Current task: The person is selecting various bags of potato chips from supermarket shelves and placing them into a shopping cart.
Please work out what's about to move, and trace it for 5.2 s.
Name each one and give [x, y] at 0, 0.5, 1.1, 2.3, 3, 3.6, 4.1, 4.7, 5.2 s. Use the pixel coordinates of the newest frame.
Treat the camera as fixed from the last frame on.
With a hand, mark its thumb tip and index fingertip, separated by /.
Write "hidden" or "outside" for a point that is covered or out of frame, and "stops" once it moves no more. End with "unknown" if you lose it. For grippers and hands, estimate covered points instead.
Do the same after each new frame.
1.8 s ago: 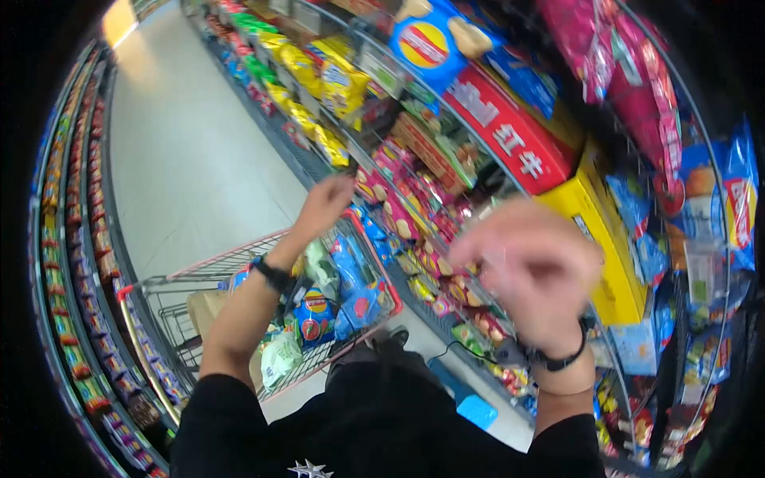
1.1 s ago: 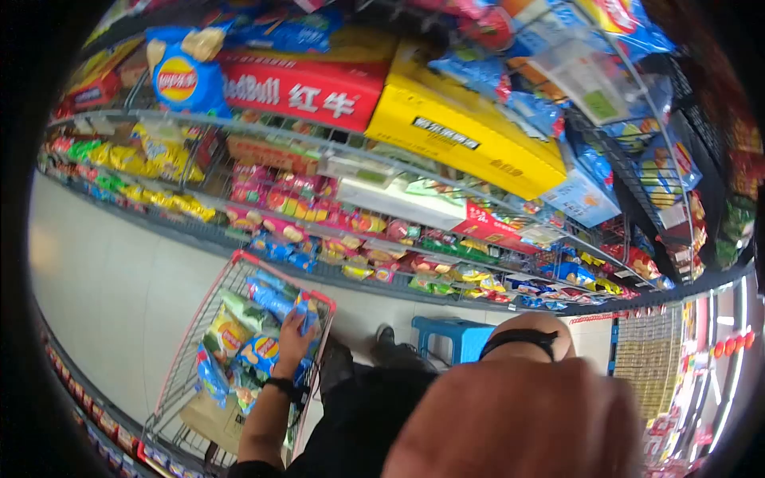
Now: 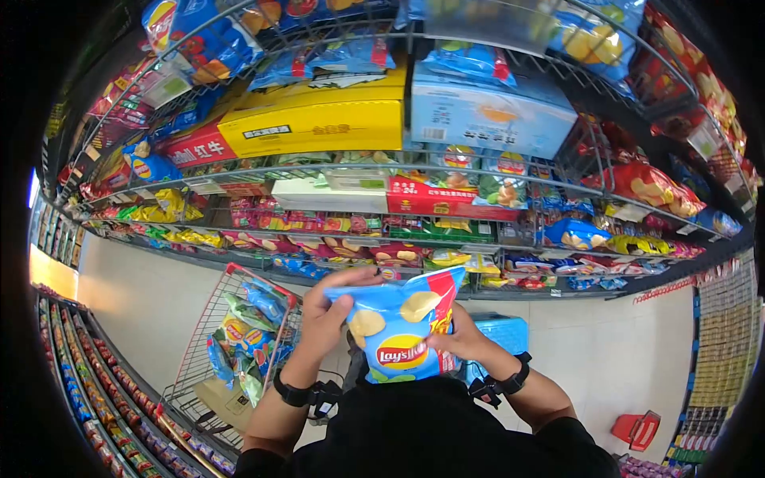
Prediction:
light blue lime Lay's chip bag: [400, 327] [470, 326] [427, 340] [426, 345] [424, 322] [428, 308] [473, 221] [593, 115] [581, 138]
left hand: [355, 304]/[367, 276] [437, 323]/[422, 289] [410, 337]/[394, 302] [405, 353]/[404, 324] [410, 318]/[404, 301] [414, 308]/[409, 293] [484, 287]/[450, 235] [580, 150]/[559, 94] [572, 142]/[552, 112]
right hand: [423, 342]/[419, 298] [466, 318]/[464, 296] [433, 341]/[434, 311] [442, 333]/[442, 307] [437, 319]/[430, 306] [451, 303]/[439, 295] [492, 329]/[515, 267] [603, 158]/[617, 127] [591, 159]/[603, 138]

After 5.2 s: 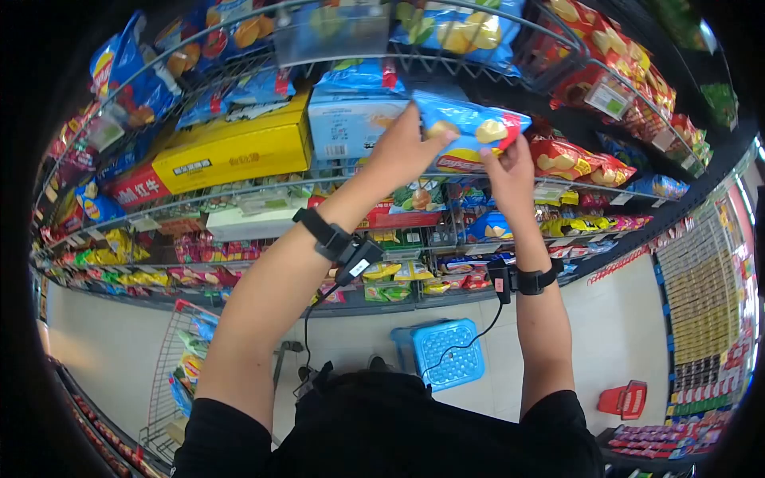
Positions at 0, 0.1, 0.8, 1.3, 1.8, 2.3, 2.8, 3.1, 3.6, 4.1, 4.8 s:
light blue lime Lay's chip bag: [470, 131] [461, 136] [450, 155] stops
light green Lay's chip bag: [212, 424] [212, 424] [212, 424] [208, 438] [191, 422] [243, 382] [316, 351] [303, 360] [291, 371] [293, 369] [284, 388]
left hand: [452, 136]/[433, 111] [445, 140]/[425, 115] [234, 394]/[235, 389] [222, 427]/[209, 418] [196, 430]/[193, 425] [212, 365]/[215, 358] [312, 363]/[298, 335] [300, 372]/[281, 345] [289, 382]/[272, 358] [280, 383]/[257, 360] [282, 393]/[275, 371]
right hand: [479, 149]/[493, 126] [474, 148]/[487, 128] [289, 343]/[285, 339] [213, 364]/[210, 360] [231, 371]/[227, 368] [264, 386]/[258, 357] [330, 355]/[329, 334] [317, 370]/[316, 346] [308, 378]/[309, 359] [309, 373]/[309, 356] [306, 380]/[304, 340]

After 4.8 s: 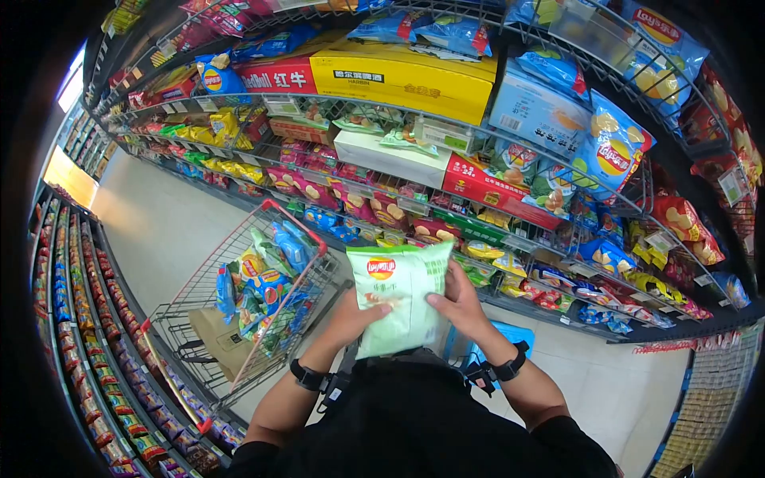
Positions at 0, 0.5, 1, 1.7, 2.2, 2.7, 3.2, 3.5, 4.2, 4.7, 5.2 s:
light green Lay's chip bag: [399, 299] [416, 300] [412, 290] [414, 279] [402, 260] [351, 209] [256, 190] [259, 172] [271, 134] stops
left hand: [390, 304]/[387, 280] [412, 319]/[396, 278] [401, 294]/[395, 274] [404, 280]/[400, 266] [390, 265]/[385, 252] [322, 229]/[319, 208] [254, 192]/[250, 185] [243, 172]/[244, 163] [250, 130]/[252, 125] [234, 164]/[236, 161] [283, 266]/[283, 260]
right hand: [425, 298]/[436, 260] [434, 279]/[439, 264] [436, 276]/[433, 260] [429, 280]/[422, 275] [419, 267]/[418, 257] [352, 226]/[365, 211] [267, 216]/[270, 183] [267, 178]/[274, 164] [278, 144]/[283, 138] [284, 163]/[291, 145] [299, 202]/[295, 197]

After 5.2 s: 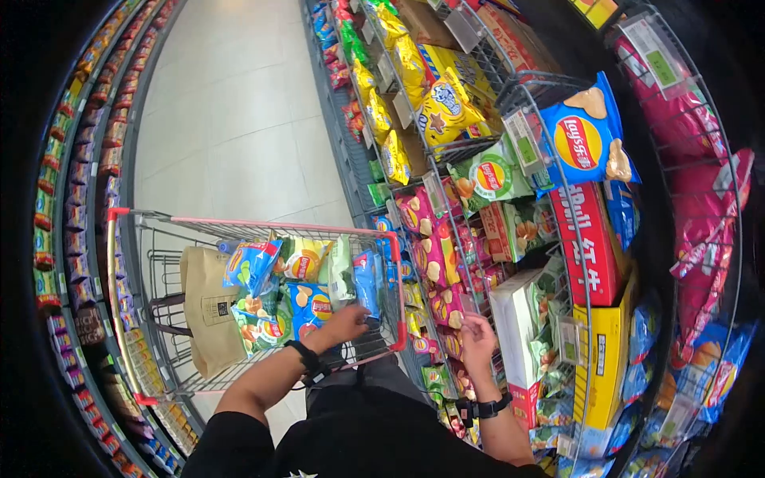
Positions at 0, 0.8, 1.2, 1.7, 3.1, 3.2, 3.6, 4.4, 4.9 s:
light blue lime Lay's chip bag: [367, 283] [401, 270] [514, 351] outside [559, 451] [560, 445] [561, 446] [548, 438] [558, 441]
left hand: [365, 325]/[367, 313] [401, 281]/[403, 278] [499, 370]/[502, 368] outside [538, 446]/[551, 435] [537, 447]/[556, 428] [546, 435]/[548, 419] [547, 426]/[540, 412] [541, 436]/[549, 420]
right hand: [465, 328]/[467, 319] [491, 398]/[495, 391] [493, 441]/[497, 435] outside/[526, 473] [545, 450]/[547, 444] [544, 449]/[548, 441] [557, 460]/[561, 451] [546, 444]/[536, 433] [541, 443]/[542, 437]

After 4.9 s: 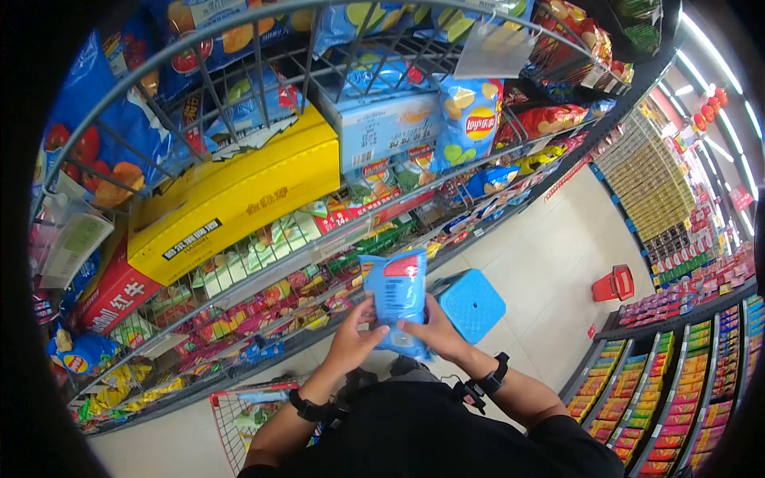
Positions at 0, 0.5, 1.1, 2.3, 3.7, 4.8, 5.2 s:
light blue lime Lay's chip bag: [469, 122] [469, 122] [469, 122] [493, 123] [499, 143] stops
light blue lime Lay's chip bag: [398, 302] [401, 323] [476, 215] [418, 128] [428, 161] stops
left hand: [386, 330]/[374, 301] [388, 342]/[382, 305] [501, 241]/[482, 156] [441, 123]/[410, 106] [337, 362]/[329, 352] outside outside
right hand: [402, 322]/[408, 296] [422, 325]/[418, 296] [535, 231]/[538, 135] [538, 112]/[527, 80] [610, 321]/[600, 323] outside [328, 459]/[323, 458]

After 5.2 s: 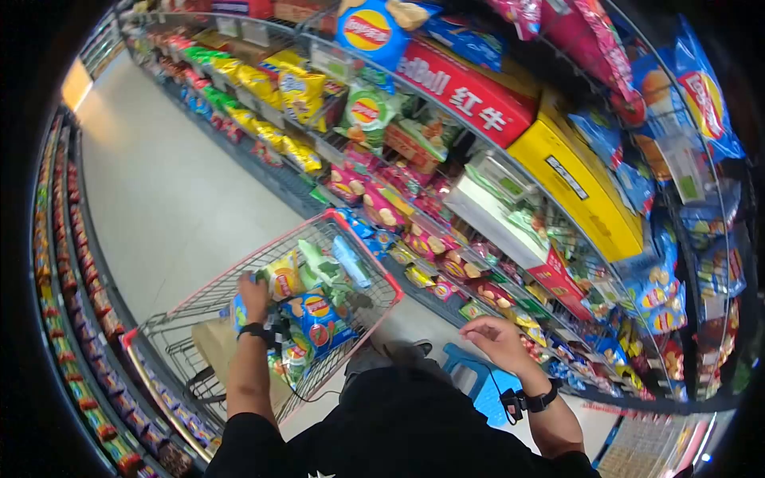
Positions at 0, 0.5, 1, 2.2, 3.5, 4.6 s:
yellow Lay's chip bag: [283, 276] [283, 272] [295, 278] [548, 310] [563, 347] [546, 316]
left hand: [265, 283]/[255, 275] [258, 273]/[249, 266] [265, 274]/[264, 275] [533, 364]/[536, 366] [575, 353]/[564, 335] [540, 339]/[543, 313]
right hand: [470, 336]/[465, 331] [474, 345]/[471, 340] [459, 345]/[455, 341] [574, 320]/[566, 307] [585, 361]/[570, 351] [557, 331]/[559, 314]

